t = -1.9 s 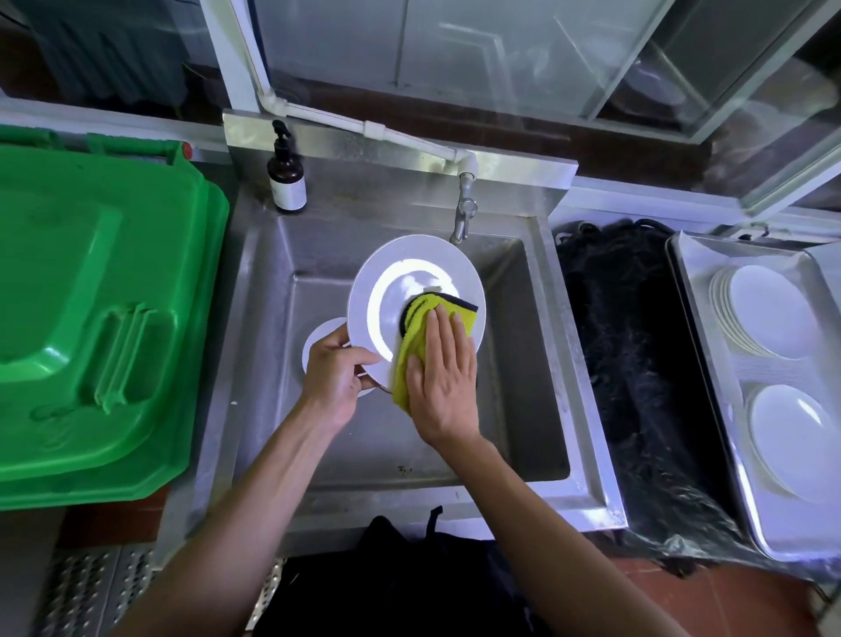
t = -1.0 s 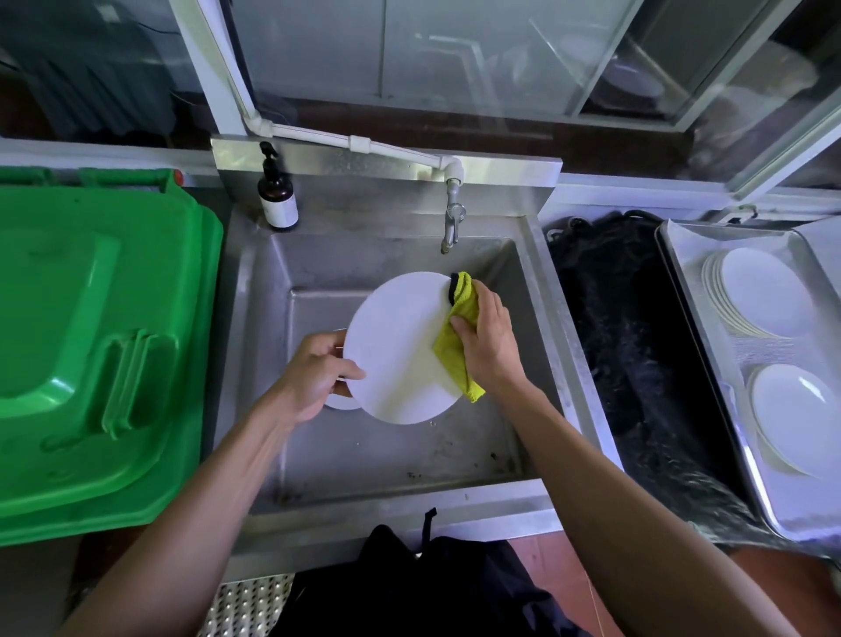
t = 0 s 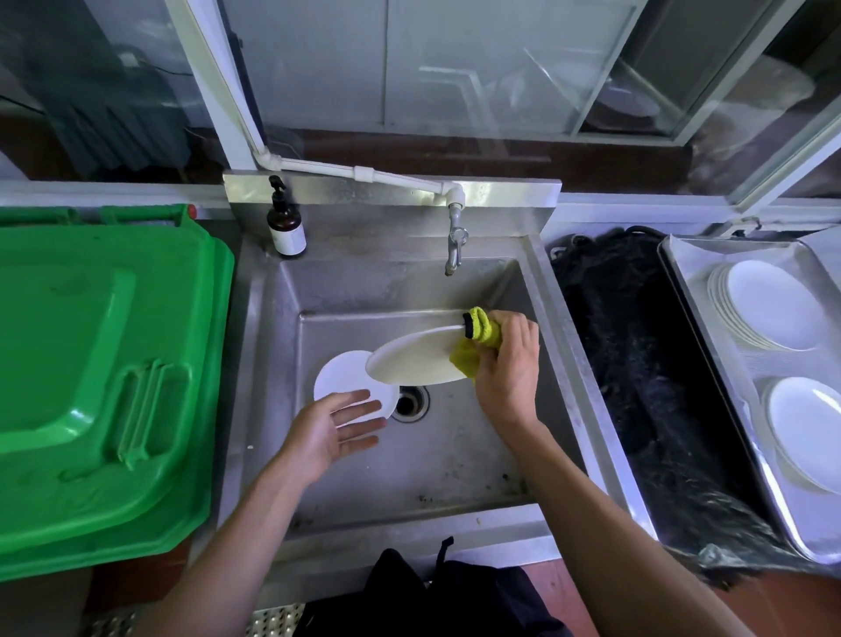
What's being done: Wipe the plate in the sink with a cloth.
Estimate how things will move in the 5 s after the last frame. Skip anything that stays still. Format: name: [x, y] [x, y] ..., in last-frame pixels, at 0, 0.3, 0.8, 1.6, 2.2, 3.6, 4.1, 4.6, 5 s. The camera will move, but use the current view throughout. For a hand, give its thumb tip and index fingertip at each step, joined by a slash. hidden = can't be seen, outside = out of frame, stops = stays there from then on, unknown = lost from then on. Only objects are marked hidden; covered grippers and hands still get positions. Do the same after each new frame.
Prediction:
yellow cloth with black trim: [478, 341] [454, 349] [467, 367] [417, 355] [421, 366] [456, 336] [432, 363] [434, 353] [444, 334]
white round plate: [423, 356] [408, 360] [388, 338] [406, 354] [403, 342] [451, 399] [451, 407] [443, 415] [432, 393]
left hand: [354, 398]/[370, 400] [364, 351]/[389, 370] [361, 354]/[365, 338] [390, 373]/[397, 353] [387, 368]/[396, 346] [417, 421]/[430, 403] [416, 422]/[427, 406] [412, 430]/[427, 411] [405, 417]/[417, 396]
right hand: [494, 353]/[485, 324] [467, 360]/[464, 336] [472, 369]/[459, 341] [418, 359]/[418, 330] [422, 376]/[426, 343] [464, 322]/[454, 298] [417, 376]/[398, 345] [433, 353]/[413, 321] [461, 320]/[447, 297]

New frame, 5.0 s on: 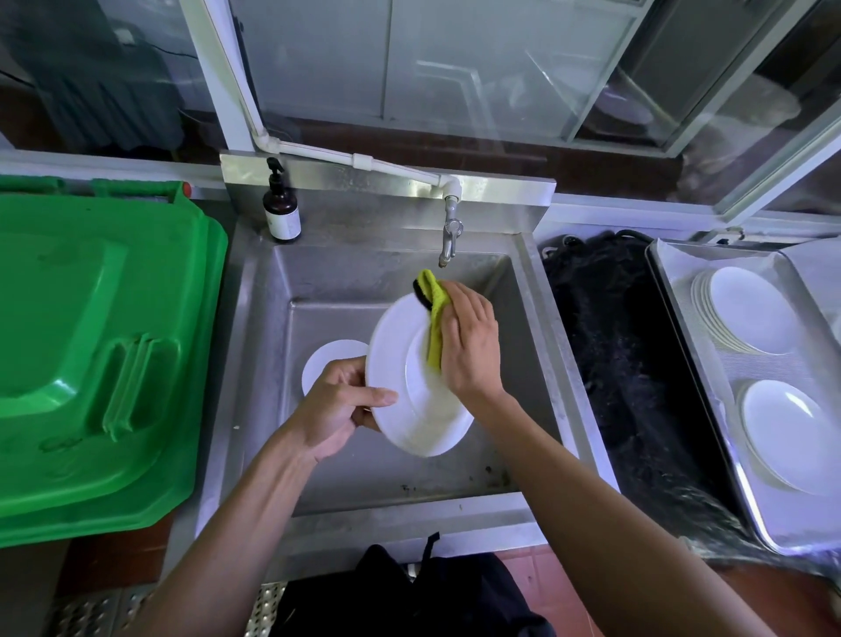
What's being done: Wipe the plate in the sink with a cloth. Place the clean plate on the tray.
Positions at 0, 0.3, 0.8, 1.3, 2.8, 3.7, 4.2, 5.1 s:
yellow cloth with black trim: [436, 319] [445, 330] [417, 341] [425, 343] [484, 339] [822, 433] outside outside
white round plate: [422, 374] [411, 354] [408, 328] [389, 316] [466, 344] [751, 347] [814, 415] [802, 440]
left hand: [395, 396]/[407, 377] [393, 384]/[399, 368] [392, 357]/[400, 341] [373, 344]/[379, 322] [460, 347]/[468, 347] [727, 356]/[770, 358] [785, 422]/[820, 429] [749, 458]/[810, 468]
right hand: [453, 305]/[441, 283] [457, 328]/[464, 299] [416, 354]/[420, 320] [424, 351]/[437, 320] [492, 337]/[489, 318] outside outside outside

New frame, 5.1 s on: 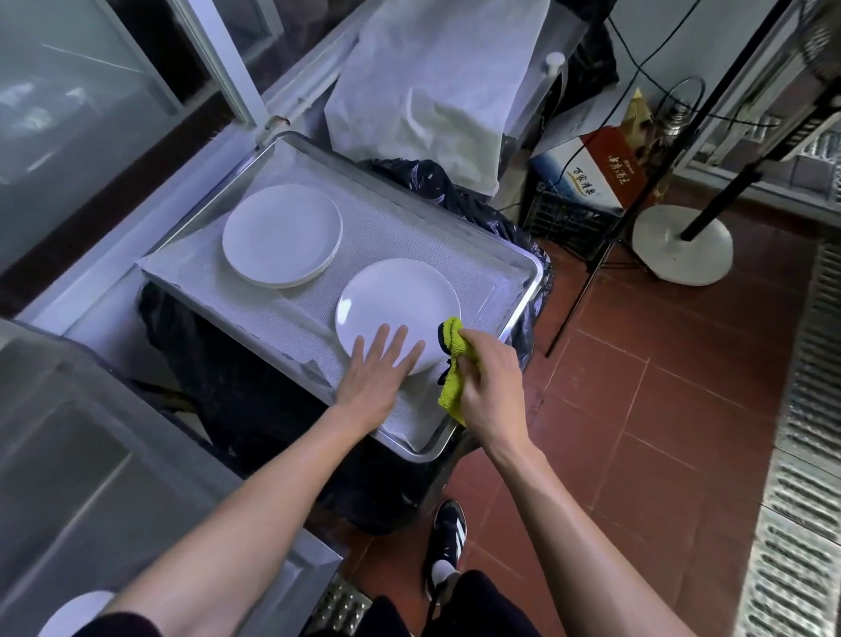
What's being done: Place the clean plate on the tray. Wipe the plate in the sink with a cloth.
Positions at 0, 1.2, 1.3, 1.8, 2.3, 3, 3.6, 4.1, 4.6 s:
yellow cloth with black trim: [455, 368] [116, 533] [61, 593] outside outside outside outside outside outside
white round plate: [79, 620] [79, 620] [79, 620] [79, 620] [79, 620] outside outside outside outside
left hand: [377, 379]/[419, 336] [115, 572]/[136, 545] [56, 636]/[82, 604] outside outside outside outside outside outside
right hand: [467, 362]/[457, 339] [120, 521]/[97, 501] [61, 580]/[43, 560] outside outside outside outside outside outside

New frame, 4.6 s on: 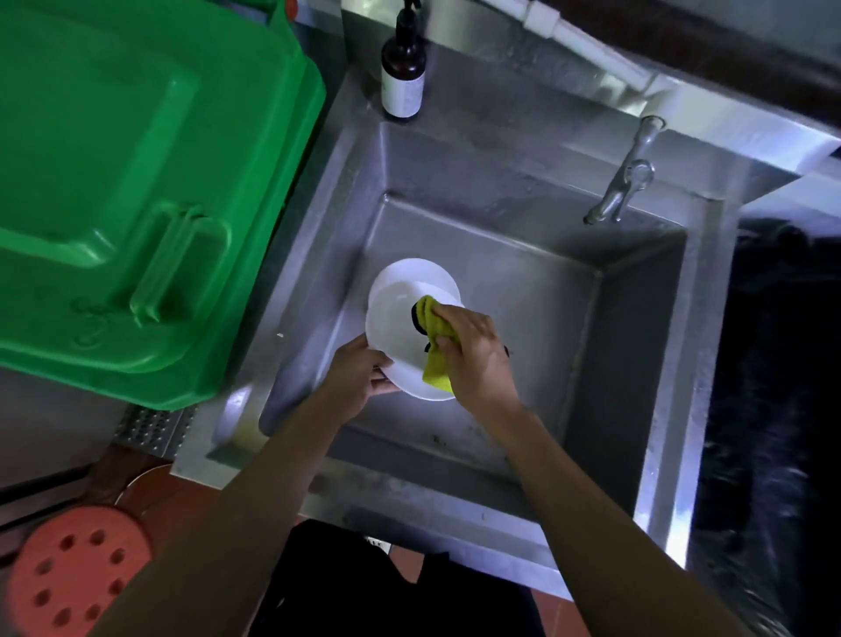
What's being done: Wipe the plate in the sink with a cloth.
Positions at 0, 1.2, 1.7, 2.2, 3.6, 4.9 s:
yellow cloth with black trim: [435, 341] [466, 303] [535, 295] [494, 360] [524, 328] [507, 303]
white round plate: [418, 339] [494, 367] [484, 340] [486, 339] [469, 366] [476, 364]
left hand: [387, 365]/[397, 334] [403, 386]/[438, 352] [403, 383]/[429, 343] [409, 386]/[435, 338] [390, 401]/[422, 368] [397, 395]/[426, 361]
right hand: [448, 339]/[437, 313] [447, 318]/[454, 253] [525, 305]/[553, 247] [483, 380]/[513, 330] [504, 333]/[527, 275] [493, 303]/[529, 249]

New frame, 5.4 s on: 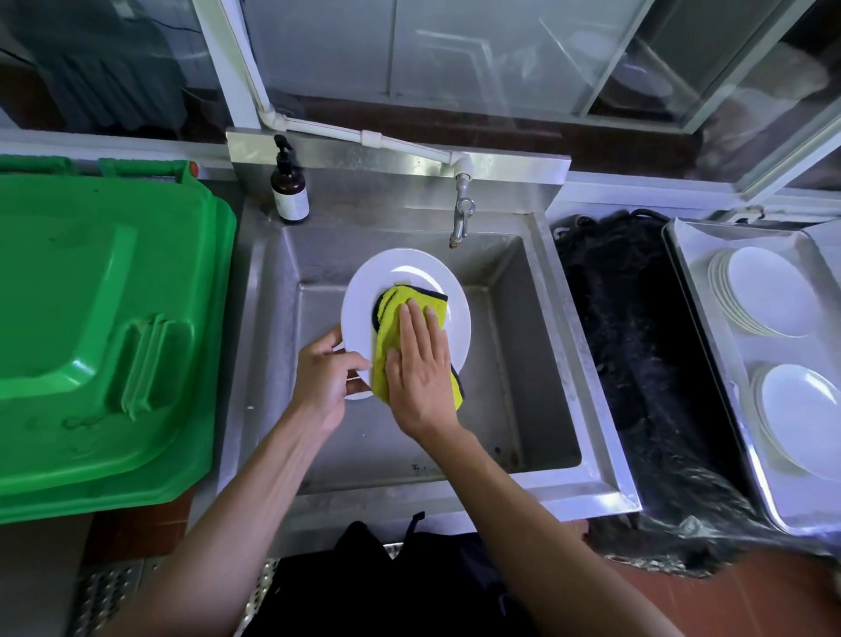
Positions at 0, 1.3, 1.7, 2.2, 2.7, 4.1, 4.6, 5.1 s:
yellow cloth with black trim: [409, 336] [444, 339] [428, 341] [452, 328] [457, 336] [414, 330] [437, 343] [465, 320]
white round plate: [406, 323] [395, 349] [387, 368] [405, 345] [409, 338] [401, 326] [400, 321] [409, 330]
left hand: [368, 371]/[375, 335] [346, 372]/[371, 337] [337, 379]/[368, 357] [348, 369]/[361, 347] [381, 334]/[398, 346] [385, 339]/[388, 320] [385, 345]/[391, 322] [383, 367]/[394, 342]
right hand: [397, 351]/[410, 311] [445, 319]/[456, 291] [426, 330]/[427, 308] [464, 335]/[456, 311] [463, 345]/[460, 319] [414, 338]/[411, 312] [438, 355]/[440, 326] [477, 322]/[482, 290]

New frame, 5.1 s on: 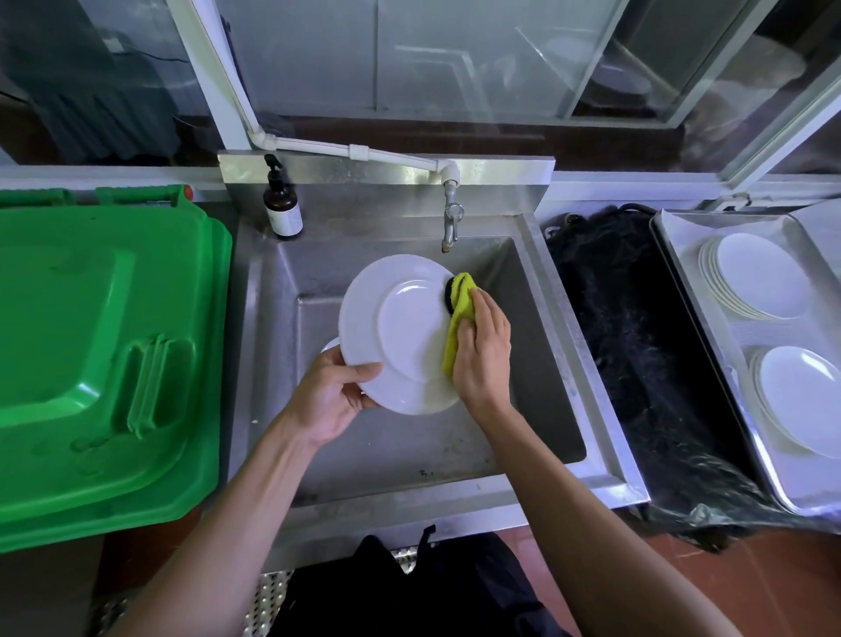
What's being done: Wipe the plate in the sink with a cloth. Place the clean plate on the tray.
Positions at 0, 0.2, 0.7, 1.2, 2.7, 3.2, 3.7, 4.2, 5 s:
yellow cloth with black trim: [460, 320] [456, 314] [434, 317] [401, 330] [444, 339] [464, 331] [484, 320] [503, 302] [722, 345]
white round plate: [405, 334] [417, 357] [430, 377] [424, 382] [431, 322] [417, 313] [433, 322] [470, 343] [687, 299]
left hand: [381, 371]/[391, 346] [390, 387]/[403, 364] [402, 390]/[416, 366] [393, 389]/[409, 370] [418, 343]/[425, 325] [401, 346]/[410, 318] [408, 357]/[420, 337] [443, 362]/[453, 349] [654, 314]/[665, 318]
right hand: [472, 322]/[474, 290] [472, 311]/[466, 280] [424, 314]/[415, 283] [394, 349]/[373, 313] [432, 350]/[437, 320] [457, 345]/[477, 313] [488, 316]/[505, 291] [494, 298]/[496, 275] [735, 338]/[733, 315]

